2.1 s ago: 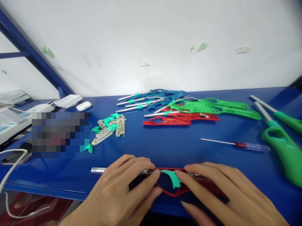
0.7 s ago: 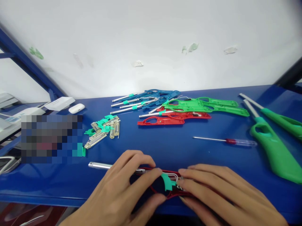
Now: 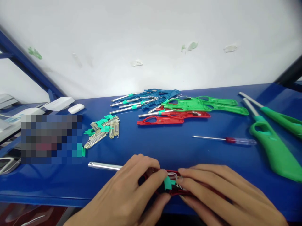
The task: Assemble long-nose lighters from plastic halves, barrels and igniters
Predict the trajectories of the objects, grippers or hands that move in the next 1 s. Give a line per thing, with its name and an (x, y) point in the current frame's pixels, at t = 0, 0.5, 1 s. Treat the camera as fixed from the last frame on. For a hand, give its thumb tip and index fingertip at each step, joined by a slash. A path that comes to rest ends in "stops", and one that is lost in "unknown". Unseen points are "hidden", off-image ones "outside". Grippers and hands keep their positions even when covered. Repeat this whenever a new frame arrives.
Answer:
left hand: (164, 185)/(170, 178) (171, 195)/(173, 182) (169, 191)/(175, 181)
right hand: (194, 191)/(181, 184) (200, 197)/(180, 185) (216, 194)/(204, 181)

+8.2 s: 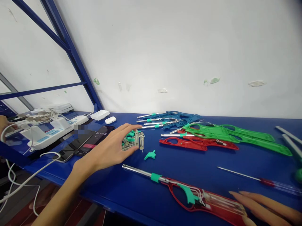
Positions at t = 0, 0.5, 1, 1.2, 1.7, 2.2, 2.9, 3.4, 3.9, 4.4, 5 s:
small clear plastic fuel tank: (137, 138) (139, 138) (161, 151) (184, 143) (207, 134) (205, 133) (184, 148) (181, 153) (182, 147) (181, 146) (176, 149)
left hand: (138, 145)/(142, 127) (141, 149)/(141, 109) (148, 152)/(153, 131) (135, 143)/(135, 148) (134, 146)/(131, 146) (134, 147)/(131, 145) (153, 137)/(153, 143) (162, 142)/(164, 145) (161, 143)/(164, 150) (157, 141)/(161, 147) (156, 139)/(161, 144)

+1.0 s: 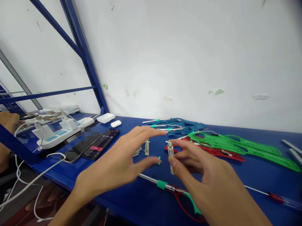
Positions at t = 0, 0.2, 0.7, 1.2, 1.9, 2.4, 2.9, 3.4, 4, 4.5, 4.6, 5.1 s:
small clear plastic fuel tank: (171, 157) (194, 150) (216, 143) (215, 142) (193, 155) (190, 160) (192, 154) (191, 153) (187, 156) (184, 159) (182, 160) (177, 160)
left hand: (158, 157)/(163, 137) (142, 147)/(142, 152) (140, 151)/(137, 150) (140, 151)/(137, 149) (163, 142)/(162, 148) (173, 148)/(175, 151) (172, 149)/(174, 156) (168, 147)/(172, 152) (167, 145)/(172, 150) (162, 147)/(169, 153) (162, 147)/(168, 153) (160, 145)/(166, 153)
right hand: (173, 152)/(169, 143) (196, 147)/(190, 137) (217, 142)/(215, 131) (218, 141)/(214, 130) (194, 155)/(187, 151) (188, 158)/(180, 154) (192, 154)/(183, 151) (191, 153)/(180, 148) (190, 158)/(174, 154) (191, 163)/(179, 158) (192, 163)/(179, 158) (188, 168)/(174, 159)

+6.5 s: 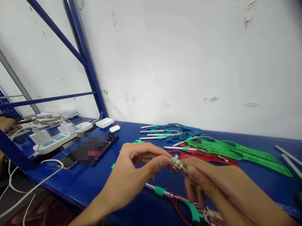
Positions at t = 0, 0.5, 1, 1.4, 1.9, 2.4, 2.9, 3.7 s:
small clear plastic fuel tank: (181, 167) (181, 164) (181, 162) (180, 161) (181, 161) (181, 160) (183, 161) (190, 158)
left hand: (169, 157)/(177, 160) (170, 156)/(178, 160) (176, 163)/(176, 153) (175, 161)/(175, 154) (176, 161)/(175, 150) (178, 164)/(177, 151) (183, 164)/(182, 147) (156, 138)/(146, 172)
right hand: (193, 165)/(193, 201) (189, 162)/(190, 194) (188, 163)/(185, 186) (192, 173)/(185, 186) (190, 176)/(178, 178) (190, 173)/(179, 175) (188, 163)/(179, 166) (192, 159)/(175, 139)

